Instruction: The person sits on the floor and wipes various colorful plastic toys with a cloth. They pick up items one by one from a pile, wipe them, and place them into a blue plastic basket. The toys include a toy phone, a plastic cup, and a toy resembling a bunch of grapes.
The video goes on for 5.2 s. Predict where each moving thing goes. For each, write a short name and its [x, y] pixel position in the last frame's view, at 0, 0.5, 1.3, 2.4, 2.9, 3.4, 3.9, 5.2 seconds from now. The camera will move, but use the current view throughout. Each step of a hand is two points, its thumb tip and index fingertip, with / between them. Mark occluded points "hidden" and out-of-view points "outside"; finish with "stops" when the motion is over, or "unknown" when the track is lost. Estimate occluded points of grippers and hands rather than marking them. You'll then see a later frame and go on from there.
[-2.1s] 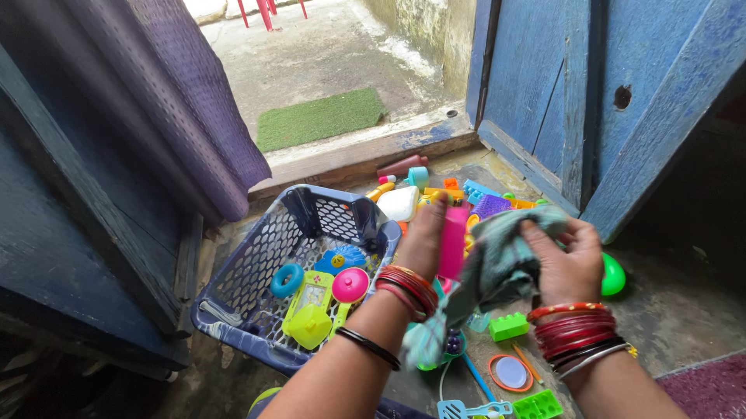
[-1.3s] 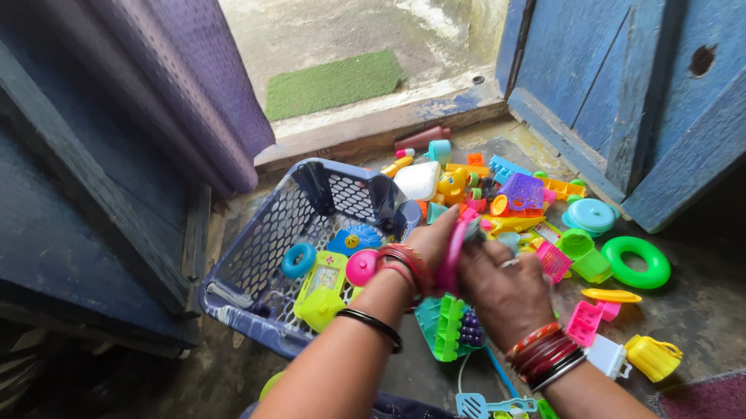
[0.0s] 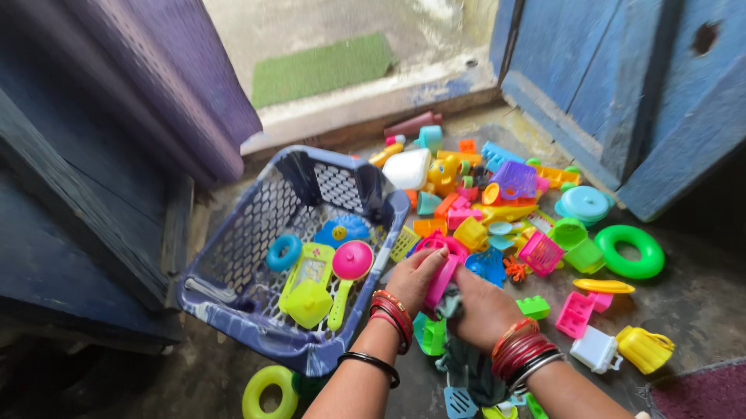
teal checked cloth: [466, 349] [497, 307] [541, 248] [514, 253] [510, 257] [516, 277] [513, 271] [478, 303]
pink square toy pot: [443, 276] [455, 267] [487, 248] [487, 239] hidden hidden hidden [489, 240]
left hand: [438, 257]/[444, 261] [451, 248]/[453, 245] [474, 234]/[484, 233] [458, 234]/[503, 229] [461, 240]/[502, 235] [446, 222]/[530, 228] [451, 223]/[514, 225] [457, 222]/[487, 210]
right hand: [446, 312]/[445, 266] [511, 264]/[494, 257] [544, 233]/[561, 215] [491, 271]/[525, 247] [488, 278]/[518, 252] [499, 302]/[525, 257] [491, 295]/[524, 254] [474, 329]/[464, 276]

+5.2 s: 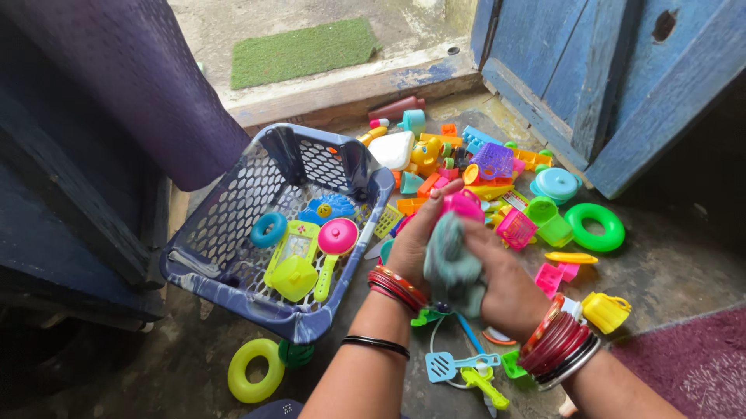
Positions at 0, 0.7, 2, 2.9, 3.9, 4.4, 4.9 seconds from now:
teal checked cloth: [452, 265] [463, 321] [456, 332] stops
pink square toy pot: [463, 209] [437, 236] [411, 229] [417, 215] [526, 201] [495, 236] [477, 205]
yellow square toy lid: [294, 277] [294, 277] [292, 273] [389, 200] [500, 200] [487, 200] [457, 196]
left hand: [434, 192]/[462, 181] [418, 206]/[432, 201] [320, 288]/[300, 259] [404, 226]/[397, 184] [510, 250]/[497, 163] [500, 189]/[477, 167] [431, 174]/[462, 189]
right hand: [448, 291]/[440, 242] [489, 230]/[469, 241] [426, 213]/[411, 211] [415, 217]/[417, 191] [521, 240]/[521, 169] [532, 186]/[479, 193] [453, 225]/[489, 188]

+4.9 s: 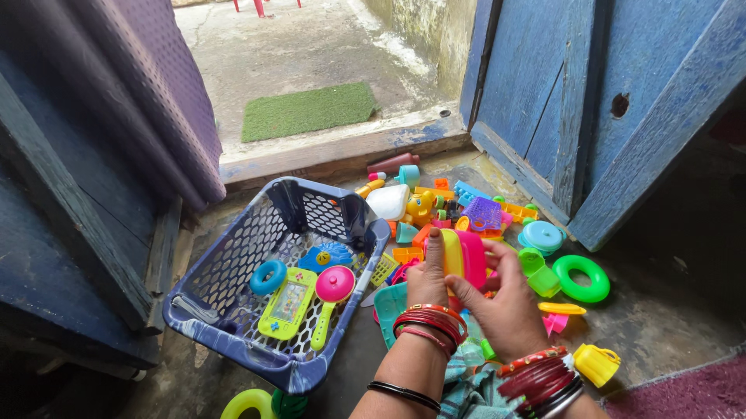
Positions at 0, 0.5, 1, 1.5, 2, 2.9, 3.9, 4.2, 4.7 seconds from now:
pink square toy pot: [471, 260] [461, 268] [454, 263] [460, 266] [486, 255] [448, 321] [397, 317] stops
yellow square toy lid: [450, 256] [452, 282] [448, 282] [454, 286] [484, 276] [440, 294] [393, 292] stops
lime green toy phone game: [288, 303] [288, 303] [288, 303] [288, 303] [288, 303] [288, 303] [312, 303] [277, 288] [268, 311]
left hand: [428, 231]/[457, 244] [426, 228]/[452, 243] [394, 235]/[436, 238] [403, 237]/[441, 244] [482, 278]/[470, 237] [341, 307]/[331, 296] [323, 330]/[308, 330] [304, 310]/[290, 317] [293, 323]/[281, 337]
right hand: [449, 279]/[480, 245] [448, 291]/[466, 249] [451, 288]/[472, 246] [457, 285]/[473, 250] [505, 264]/[498, 241] [454, 284]/[450, 287] [404, 281]/[400, 281] stops

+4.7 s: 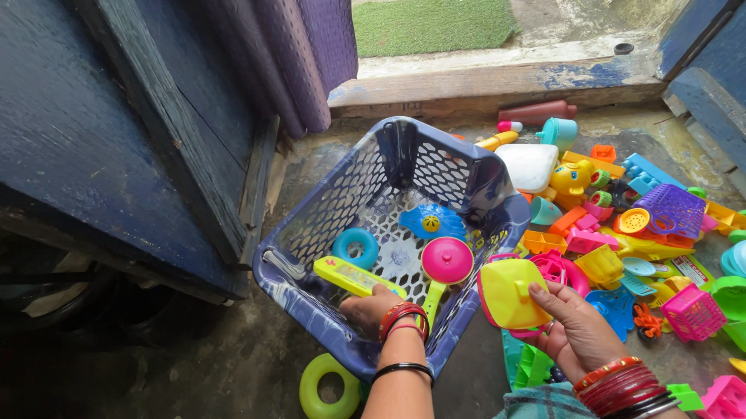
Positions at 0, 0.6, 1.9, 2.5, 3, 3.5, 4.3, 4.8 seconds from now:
pink square toy pot: [515, 326] [518, 320] [513, 318] [493, 282] [448, 311] [429, 339] [425, 323] [421, 323]
yellow square toy lid: [514, 293] [517, 291] [515, 286] [491, 256] [441, 284] [422, 315] [426, 302] [429, 302]
lime green toy phone game: [359, 279] [363, 275] [346, 293] stops
toy pan with pink lid and green handle: [446, 261] [446, 261] [393, 267] [433, 254] stops
left hand: [376, 287]/[360, 298] [378, 292]/[346, 293] [424, 303]/[396, 298] [409, 296]/[410, 281] [390, 264]/[389, 252] [395, 280]/[393, 272] [400, 295]/[398, 286] [403, 271]/[393, 264]
right hand: [539, 286]/[523, 281] [539, 283]/[522, 278] [537, 280]/[520, 277] [497, 256]/[513, 235] [448, 286]/[458, 253] [432, 322]/[424, 281] [430, 331]/[440, 286] [485, 317]/[501, 273]

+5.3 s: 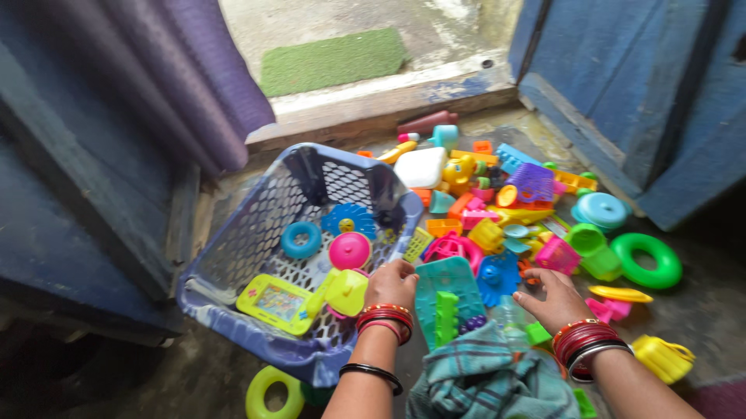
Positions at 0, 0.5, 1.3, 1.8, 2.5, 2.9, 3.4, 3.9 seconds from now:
teal checked cloth: [484, 378] [484, 378] [484, 378] [484, 378] [484, 378] [484, 378] [463, 393] [508, 310]
blue toy fan with yellow smiley: [498, 277] [498, 277] [502, 265] [463, 237] [501, 260] [432, 265] [406, 282] [439, 272]
left hand: [415, 277]/[410, 271] [487, 283]/[480, 261] [484, 268]/[483, 253] [453, 219]/[441, 220] [497, 216]/[478, 210] [437, 223]/[430, 227] [407, 247]/[395, 244] [423, 225]/[425, 232]
right hand: [516, 297]/[528, 274] [533, 297]/[542, 279] [521, 293]/[522, 283] [480, 341]/[483, 336] [493, 328]/[494, 315] [473, 350]/[465, 321] [471, 367]/[464, 351] [539, 250]/[521, 241]

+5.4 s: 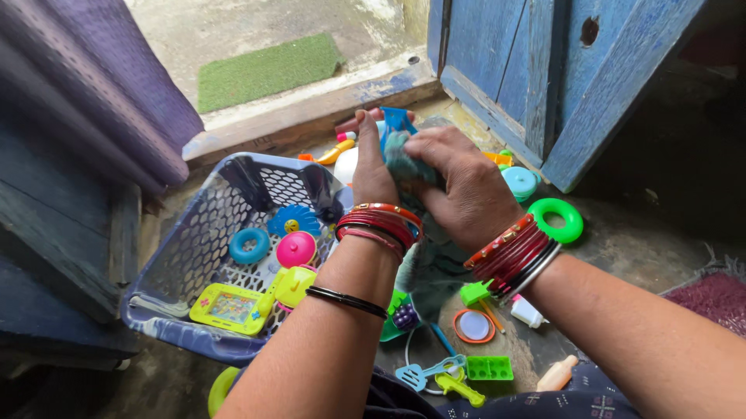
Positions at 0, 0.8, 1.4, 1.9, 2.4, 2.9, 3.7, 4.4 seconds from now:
teal checked cloth: [425, 215] [382, 190] [440, 228] [430, 269] [466, 231] [454, 213] [456, 253] [429, 133]
blue toy fan with yellow smiley: [395, 126] [382, 160] [421, 174] [414, 171] [438, 177] [428, 193] [420, 167] [428, 181]
left hand: [355, 116]/[392, 113] [358, 149]/[392, 157] [403, 171]/[430, 177] [388, 136]/[416, 137] [422, 131]/[453, 127] [409, 136]/[438, 133] [389, 127]/[400, 147] [410, 139]/[448, 133]
right hand: [411, 185]/[409, 148] [391, 198]/[386, 170] [441, 205]/[437, 190] [433, 225]/[434, 203] [461, 172]/[470, 151] [439, 181]/[437, 153] [449, 177]/[455, 145] [428, 146]/[451, 118]

